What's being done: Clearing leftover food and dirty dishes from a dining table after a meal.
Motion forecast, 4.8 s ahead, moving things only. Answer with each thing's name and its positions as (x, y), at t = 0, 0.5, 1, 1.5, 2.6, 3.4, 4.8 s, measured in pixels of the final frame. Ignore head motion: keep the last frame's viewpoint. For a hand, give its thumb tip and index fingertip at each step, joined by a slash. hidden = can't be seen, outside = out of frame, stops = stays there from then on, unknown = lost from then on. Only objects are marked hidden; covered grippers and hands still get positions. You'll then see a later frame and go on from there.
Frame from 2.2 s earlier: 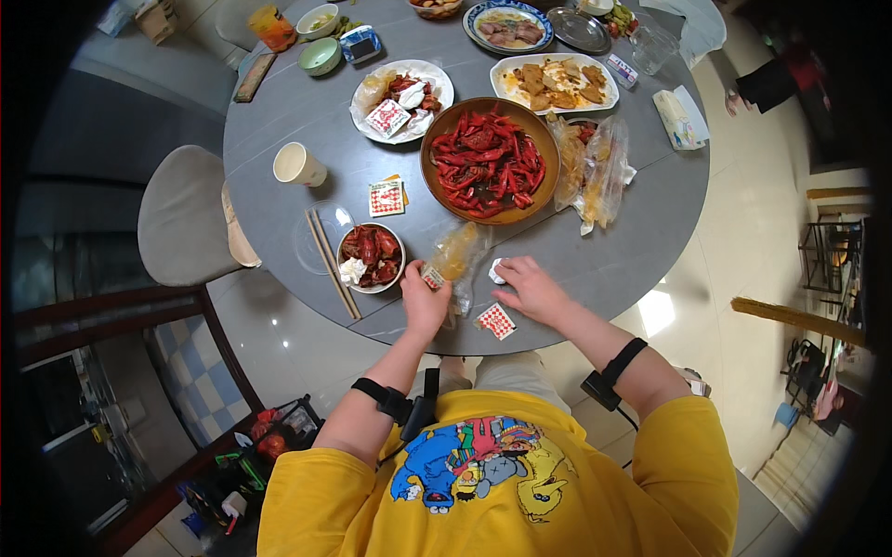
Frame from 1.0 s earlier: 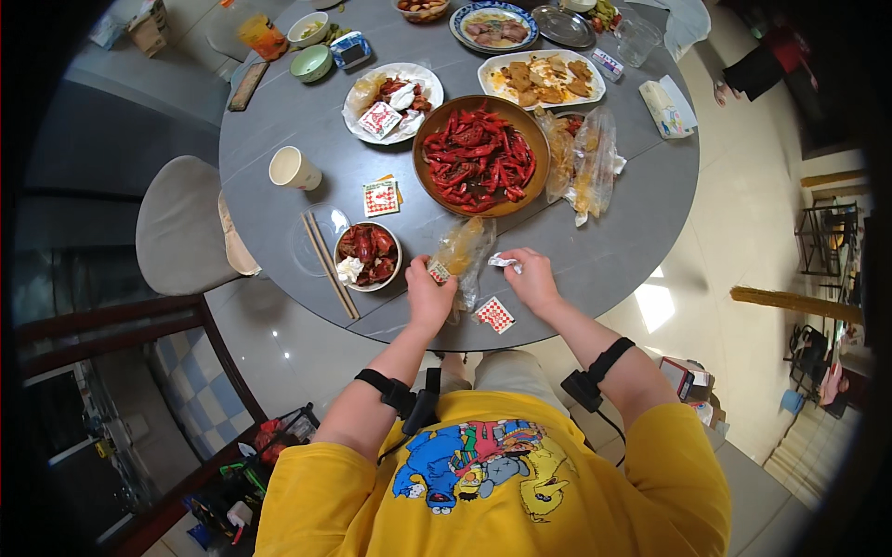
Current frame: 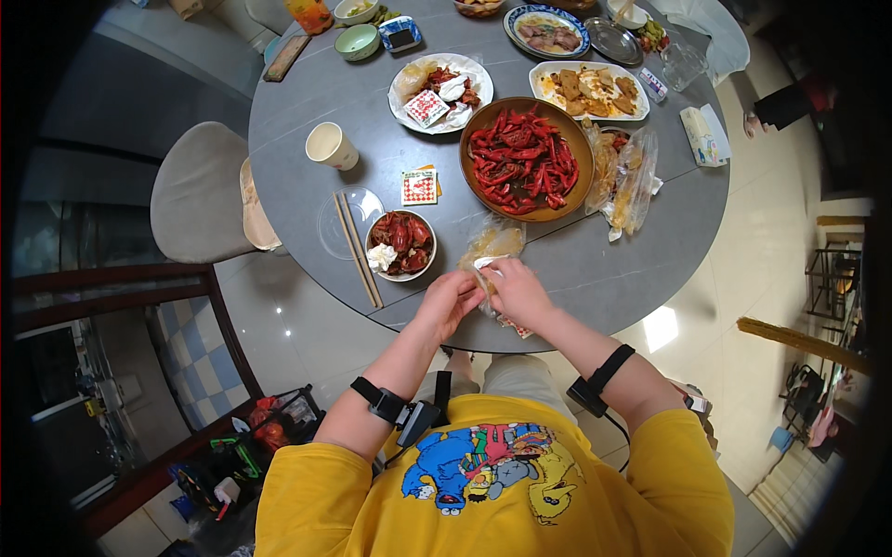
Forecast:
greasy clear plastic glove: (493, 246) (495, 250) (496, 246) (494, 255) (496, 255) (488, 259) (503, 269)
small white tissue: (484, 263) (507, 270) (530, 276) stops
red checkered packet: (520, 329) (520, 329) (520, 329) (520, 329) (514, 318) (502, 260) hidden
left hand: (470, 276)/(468, 269) (479, 295)/(495, 269) (478, 273)/(481, 261) (479, 282)/(483, 275) (478, 284)/(482, 278) (476, 292)/(485, 274) (483, 289)/(499, 272)
right hand: (492, 295)/(489, 269) (499, 267)/(504, 272) (541, 286)/(542, 277) (542, 273)/(545, 268) (525, 316)/(532, 299) (507, 254)/(512, 252) (614, 249)/(615, 249)

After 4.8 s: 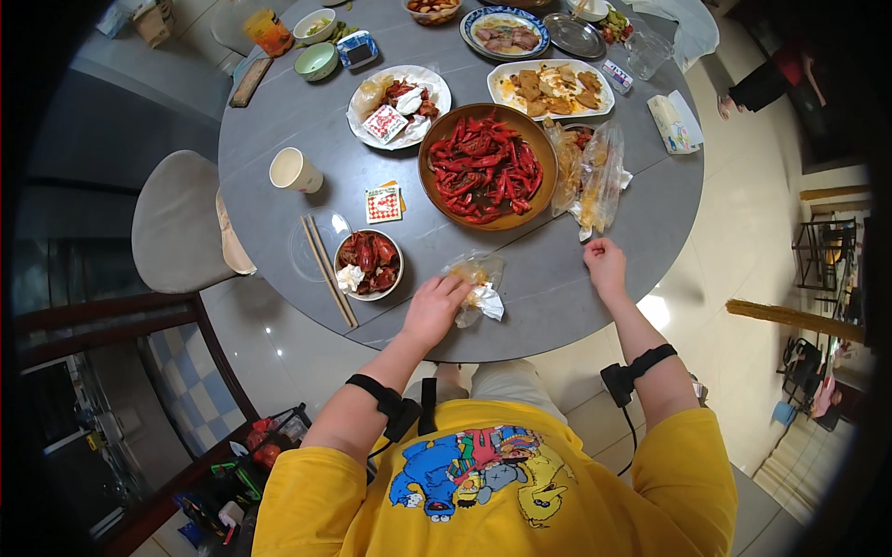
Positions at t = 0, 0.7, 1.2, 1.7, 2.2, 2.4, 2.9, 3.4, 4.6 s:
greasy clear plastic glove: (472, 278) (467, 278) (479, 271) (476, 278) (560, 251) (582, 223) (589, 197) (586, 202) (579, 218)
small white tissue: (486, 299) (486, 299) (469, 290) (486, 279) (658, 239) (685, 165) hidden hidden hidden
pile of greasy plastic gloves: (590, 175) (590, 175) (590, 175) (590, 175) (590, 175) (590, 175) (577, 156) (578, 169) (572, 171)
stainless steel bowl: (583, 149) (583, 149) (583, 149) (583, 149) (583, 149) (583, 149) (583, 149) (588, 158) (604, 163)
crumpled stained napkin: hidden hidden hidden hidden hidden hidden hidden (585, 238) (617, 228)
left hand: (455, 301)/(469, 282) (458, 300)/(469, 281) (463, 291)/(466, 280) (472, 276)/(462, 249) (546, 253)/(542, 247) (573, 231)/(563, 223) (582, 189)/(562, 185) (575, 193)/(534, 197) (573, 204)/(527, 189)
right hand: (586, 247)/(587, 247) (487, 279)/(492, 274) (484, 284)/(498, 243) (489, 280)/(489, 271) (576, 246)/(590, 210) (593, 209)/(620, 160) (584, 180)/(592, 147) (590, 183)/(601, 161) (620, 161)/(596, 151)

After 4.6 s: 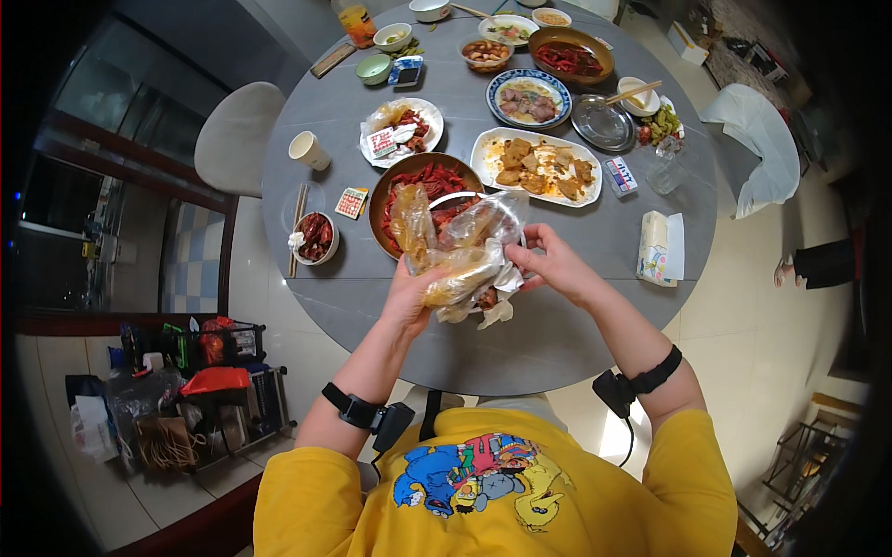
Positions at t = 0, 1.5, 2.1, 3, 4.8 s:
greasy clear plastic glove: (460, 283) (299, 351) (206, 356) (149, 266) (145, 205)
pile of greasy plastic gloves: (453, 237) (263, 331) (176, 344) (131, 260) (142, 190)
stainless steel bowl: (470, 240) (271, 331) (183, 336) (137, 253) (145, 190)
crumpled stained napkin: (495, 311) (416, 304) (184, 335) (136, 255) (145, 198)
left hand: (450, 267)/(433, 239) (281, 346)/(273, 325) (197, 345)/(199, 336) (147, 262)/(148, 259) (146, 199)/(149, 196)
right hand: (506, 247)/(519, 234) (419, 303)/(421, 278) (194, 328)/(184, 314) (141, 251)/(139, 245) (157, 193)/(162, 190)

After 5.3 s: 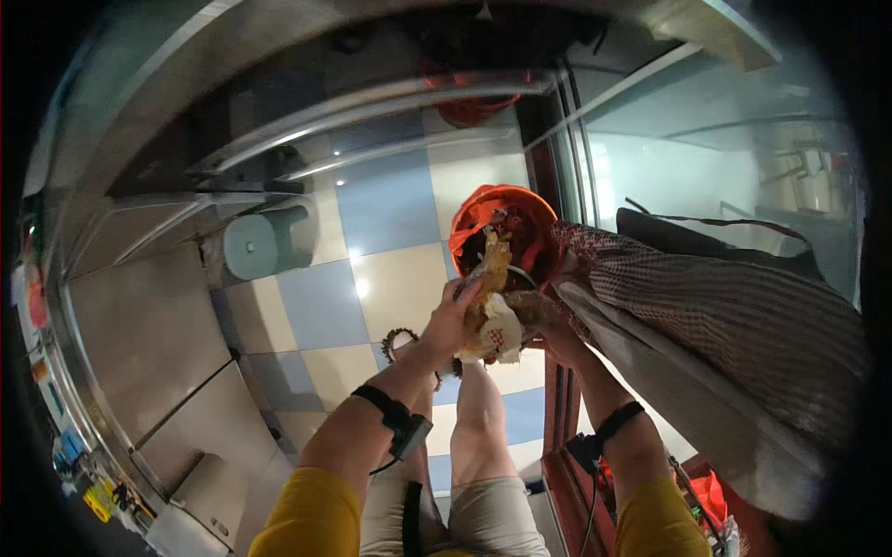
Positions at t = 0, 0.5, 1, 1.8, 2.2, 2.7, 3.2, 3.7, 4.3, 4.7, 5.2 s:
greasy clear plastic glove: (481, 327) (511, 309) hidden hidden hidden hidden hidden hidden hidden hidden hidden
pile of greasy plastic gloves: (496, 281) (522, 260) (508, 248) (497, 244) stops
stainless steel bowl: (507, 298) (521, 281) (524, 275) (510, 250) (515, 244) (502, 241) (516, 253) (508, 277) (513, 276) (527, 284) (521, 304)
crumpled stained napkin: (500, 329) (534, 291) (527, 260) (510, 215) stops
left hand: (473, 318)/(476, 276) (504, 286)/(509, 255) (493, 272)/(490, 261) (496, 279)/(505, 255) (497, 265)/(495, 258) (485, 261)/(487, 256) (492, 279)/(505, 270) (478, 250)/(476, 231) (470, 235)/(465, 234) (470, 243)/(470, 233) (457, 299)/(457, 295)
right hand: (524, 317)/(520, 296) (542, 295)/(537, 283) (546, 282)/(544, 271) (517, 261)/(531, 247) (538, 252)/(544, 239) (527, 251)/(539, 228) (543, 271)/(546, 257) (526, 281)/(531, 269) (516, 295)/(517, 291) (529, 312)/(530, 307) (531, 350)/(534, 344)

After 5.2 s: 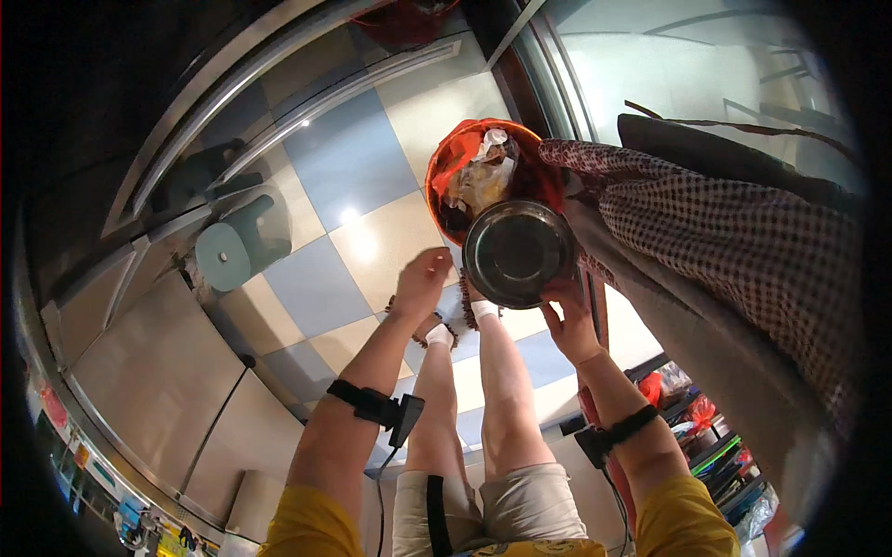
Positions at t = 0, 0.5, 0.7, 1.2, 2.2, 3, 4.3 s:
stainless steel bowl: (520, 253) (482, 313) (347, 389) (155, 509) (154, 439) (150, 478) (150, 478)
yellow strainer basket: hidden hidden hidden (207, 539) (207, 539) (209, 541) outside
left hand: (446, 254)/(447, 248) (408, 330)/(405, 303) (308, 401)/(292, 373) (183, 522)/(176, 502) (171, 506)/(176, 508) outside outside
right hand: (544, 300)/(546, 293) (527, 365)/(522, 359) (486, 420)/(476, 427) (138, 485)/(128, 461) (146, 427)/(150, 423) (198, 528)/(197, 530) outside

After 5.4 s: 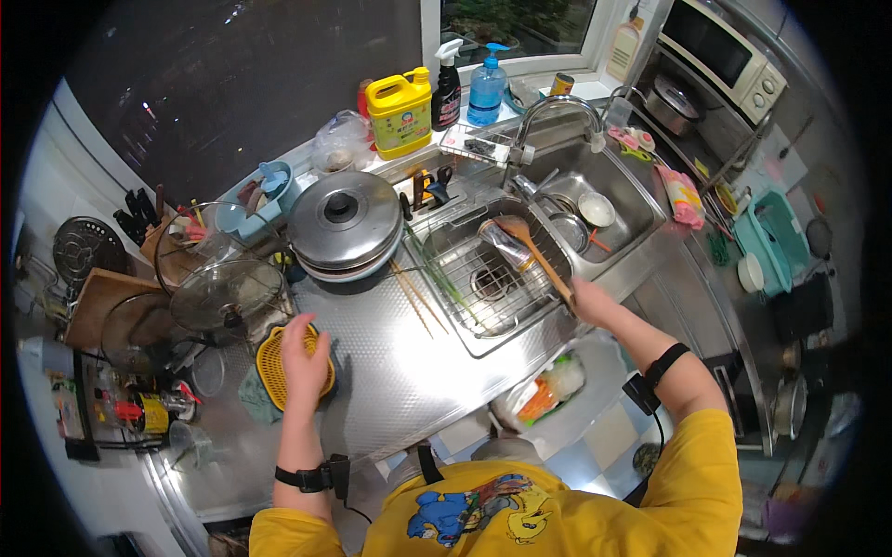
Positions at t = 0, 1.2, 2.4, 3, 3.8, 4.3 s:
wooden spatula: (541, 259) (477, 301) (462, 321) (462, 321) hidden hidden
silver drink can: (506, 245) (506, 245) (365, 347) (286, 374) hidden hidden
left hand: (321, 334)/(310, 316) (472, 353)/(464, 344) (330, 388)/(324, 388) (295, 394)/(290, 390) (701, 541)/(693, 538) outside
right hand: (566, 295)/(570, 286) (510, 329)/(516, 311) (388, 333)/(399, 308) (357, 373)/(364, 378) outside outside

